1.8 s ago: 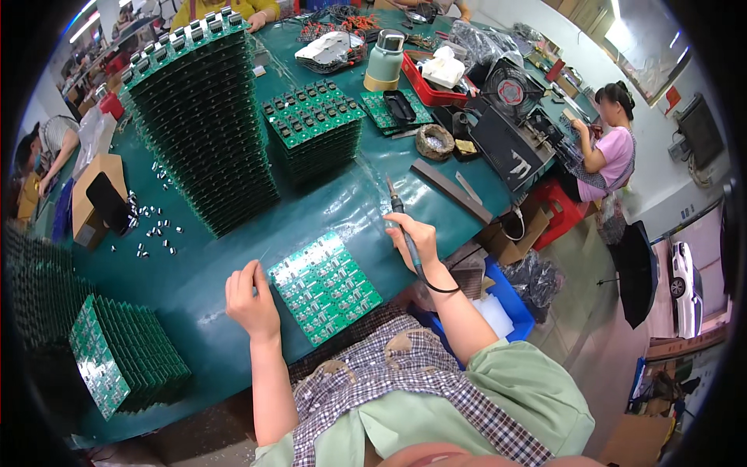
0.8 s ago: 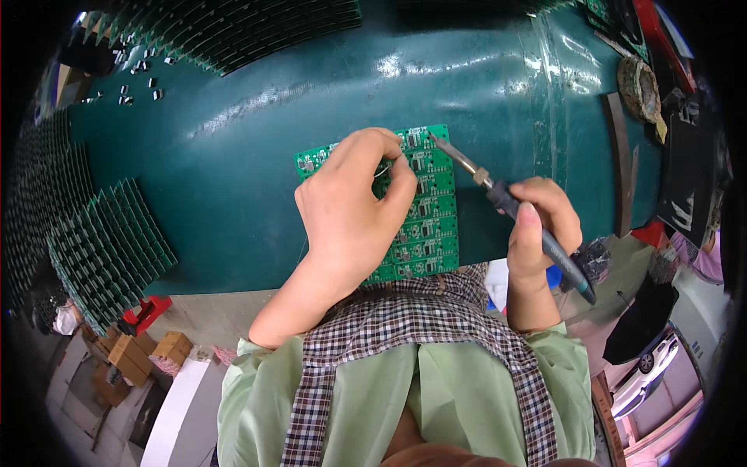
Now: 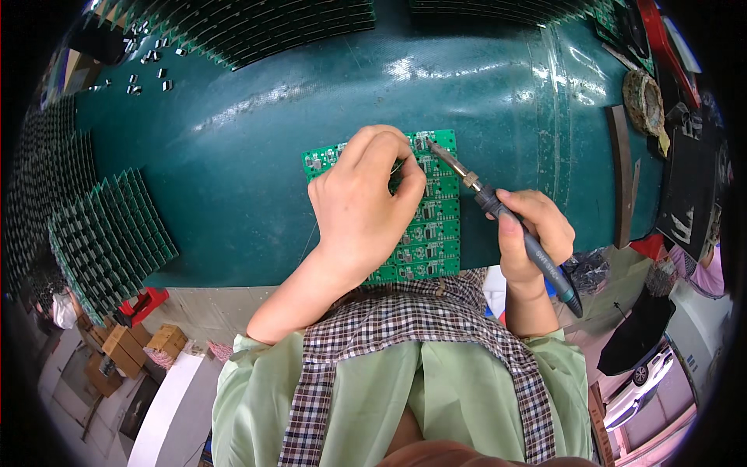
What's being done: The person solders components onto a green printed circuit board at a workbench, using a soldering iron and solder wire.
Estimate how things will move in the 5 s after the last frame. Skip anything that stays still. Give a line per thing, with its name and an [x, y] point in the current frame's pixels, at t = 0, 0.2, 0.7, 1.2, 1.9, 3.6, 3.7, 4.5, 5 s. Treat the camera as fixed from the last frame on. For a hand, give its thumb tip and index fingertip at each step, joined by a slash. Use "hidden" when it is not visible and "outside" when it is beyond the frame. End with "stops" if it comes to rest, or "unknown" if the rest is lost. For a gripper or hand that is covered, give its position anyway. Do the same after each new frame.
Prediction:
soldering iron: [489, 202] [481, 210] [484, 210] [508, 226] [485, 228] [485, 244] [485, 244] [484, 263] [479, 264]
thin solder wire: [397, 168] [403, 168] [406, 162] [399, 185] [411, 181] [415, 196] [415, 196] [411, 216] [415, 213]
left hand: [400, 161]/[400, 156] [409, 166]/[402, 163] [411, 162]/[404, 158] [408, 181]/[407, 170] [413, 180]/[409, 174] [413, 201]/[412, 191] [413, 200]/[413, 191] [411, 221]/[409, 212] [415, 217]/[415, 208]
right hand: [492, 212]/[503, 193] [477, 226]/[497, 203] [486, 222]/[498, 201] [503, 246]/[522, 217] [490, 242]/[499, 223] [491, 256]/[499, 242] [490, 256]/[498, 243] [496, 273]/[500, 260] [488, 276]/[493, 263]

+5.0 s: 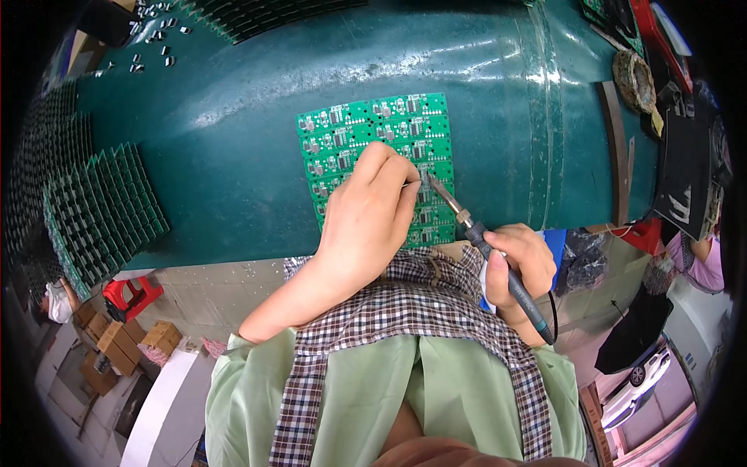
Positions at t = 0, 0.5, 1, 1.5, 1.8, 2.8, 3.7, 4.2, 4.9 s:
soldering iron: [477, 235] [490, 249] [477, 236] [523, 241] [661, 151] [475, 248] [468, 250] [476, 239] [478, 263]
thin solder wire: [411, 183] [407, 199] [406, 189] [407, 193] [375, 213] [400, 201] [414, 194] [407, 191] [404, 216]
left hand: [410, 188]/[411, 177] [405, 201]/[406, 192] [405, 195]/[405, 186] [402, 194]/[406, 188] [372, 216]/[371, 210] [396, 204]/[394, 197] [402, 203]/[403, 192] [401, 195]/[402, 188] [399, 219]/[402, 212]
right hand: [487, 247]/[492, 233] [499, 264]/[504, 248] [485, 249]/[490, 236] [528, 255]/[539, 241] [644, 155]/[659, 156] [487, 263]/[491, 249] [476, 266]/[483, 252] [489, 253]/[493, 238] [487, 276]/[493, 264]

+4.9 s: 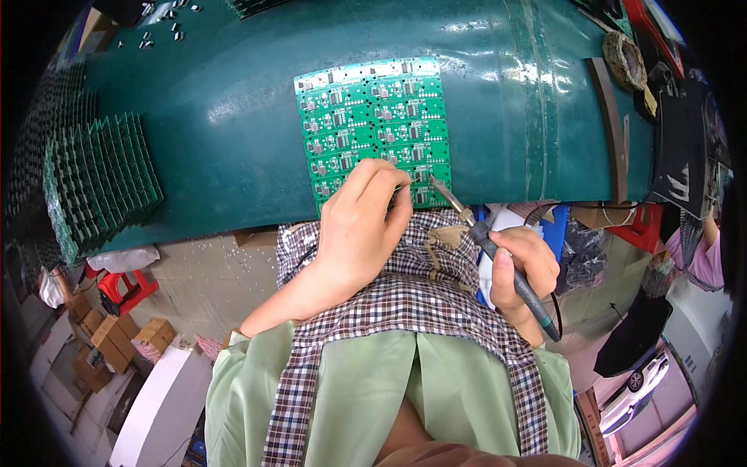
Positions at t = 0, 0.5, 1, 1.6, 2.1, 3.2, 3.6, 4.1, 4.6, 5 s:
soldering iron: [481, 233] [473, 234] [481, 252] [472, 251] [487, 254] [499, 233] [459, 154] [418, 136] [415, 139] [415, 151]
thin solder wire: [405, 186] [417, 180] [404, 205] [420, 197] [382, 214] [334, 135] [314, 104] [329, 115] [342, 107] [351, 105]
left hand: [400, 190]/[402, 180] [407, 189]/[408, 181] [405, 204]/[407, 193] [404, 204]/[412, 197] [371, 217]/[371, 208] [44, 308]/[42, 310] [317, 106]/[310, 99] [336, 110]/[329, 105] [343, 109]/[334, 106] [346, 112]/[341, 109]
right hand: [491, 247]/[497, 234] [480, 249]/[488, 235] [495, 267]/[498, 252] [480, 264]/[486, 252] [501, 272]/[503, 258] [509, 255]/[515, 234] [466, 187]/[479, 158] [438, 158]/[442, 137] [432, 165]/[438, 143] [434, 176]/[439, 154]

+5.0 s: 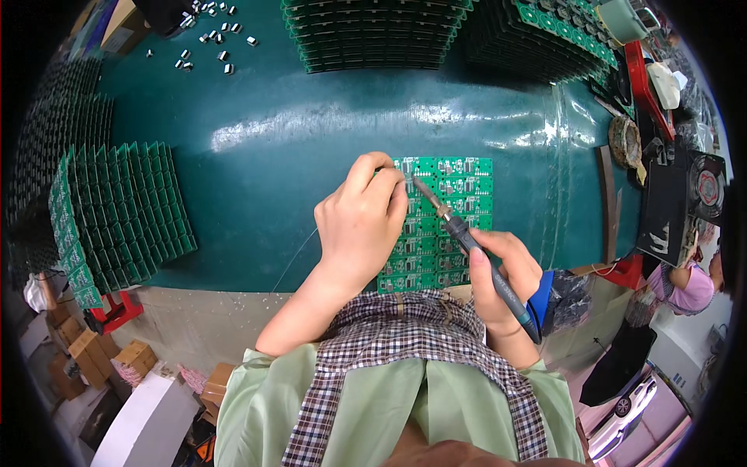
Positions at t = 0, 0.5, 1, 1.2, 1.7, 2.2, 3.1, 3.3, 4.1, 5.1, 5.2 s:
soldering iron: [458, 229] [467, 241] [460, 241] [464, 243] [475, 249] [462, 257] [469, 268] [464, 273] [456, 276] [459, 290] [465, 294]
thin solder wire: [404, 179] [394, 199] [397, 196] [404, 194] [397, 215] [405, 210] [395, 226] [401, 227] [409, 225] [413, 240] [408, 240]
left hand: [397, 184]/[395, 182] [393, 200]/[394, 192] [395, 199]/[395, 192] [396, 203]/[396, 193] [397, 214]/[396, 206] [399, 216]/[400, 207] [396, 231]/[395, 222] [395, 231]/[399, 223] [400, 234]/[402, 224] [403, 248]/[408, 243] [398, 250]/[402, 245]

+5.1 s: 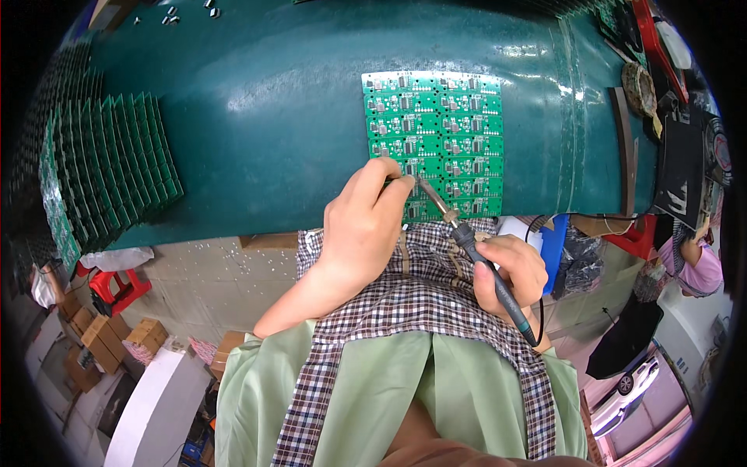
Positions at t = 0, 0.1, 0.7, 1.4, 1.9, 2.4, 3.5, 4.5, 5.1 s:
soldering iron: [465, 236] [472, 240] [481, 233] [489, 245] [471, 242] [465, 244] [466, 251] [564, 177] [554, 174]
thin solder wire: [411, 180] [405, 180] [399, 196] [405, 219] [399, 201] [407, 193] [409, 202] hidden hidden
left hand: [400, 189]/[405, 183] [394, 191]/[397, 185] [391, 199]/[395, 191] [397, 221]/[399, 213] [395, 205]/[398, 197] [396, 200]/[398, 193] [399, 208]/[403, 201] [361, 189]/[359, 176] [374, 201]/[367, 183]
right hand: [475, 260]/[484, 244] [480, 263]/[489, 247] [494, 255]/[499, 236] [495, 270]/[504, 248] [485, 265]/[490, 249] [479, 266]/[485, 251] [480, 273]/[483, 260] [537, 207]/[553, 180] [508, 202]/[531, 182]

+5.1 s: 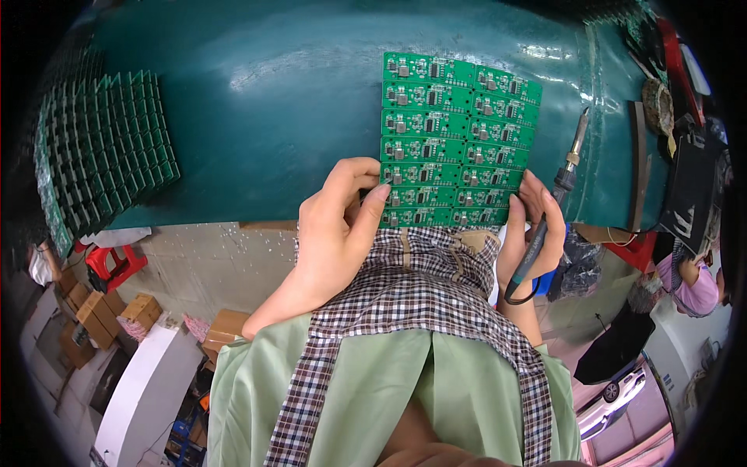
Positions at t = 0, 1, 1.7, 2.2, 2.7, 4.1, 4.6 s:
soldering iron: [565, 180] [566, 201] hidden hidden hidden [557, 136] [543, 130]
green circuit board panel: [459, 144] [293, 174] [72, 137] [46, 175] stops
green circuit board panel: hidden hidden hidden hidden hidden [460, 185] [436, 175]
left hand: [379, 190]/[374, 170] [210, 234]/[204, 194] [58, 176]/[60, 160] [55, 248]/[49, 227] [143, 237]/[151, 191] [362, 178]/[372, 165] [332, 176]/[342, 152]
right hand: [516, 202]/[542, 185] [504, 223]/[544, 208] [627, 21]/[633, 6] outside unknown

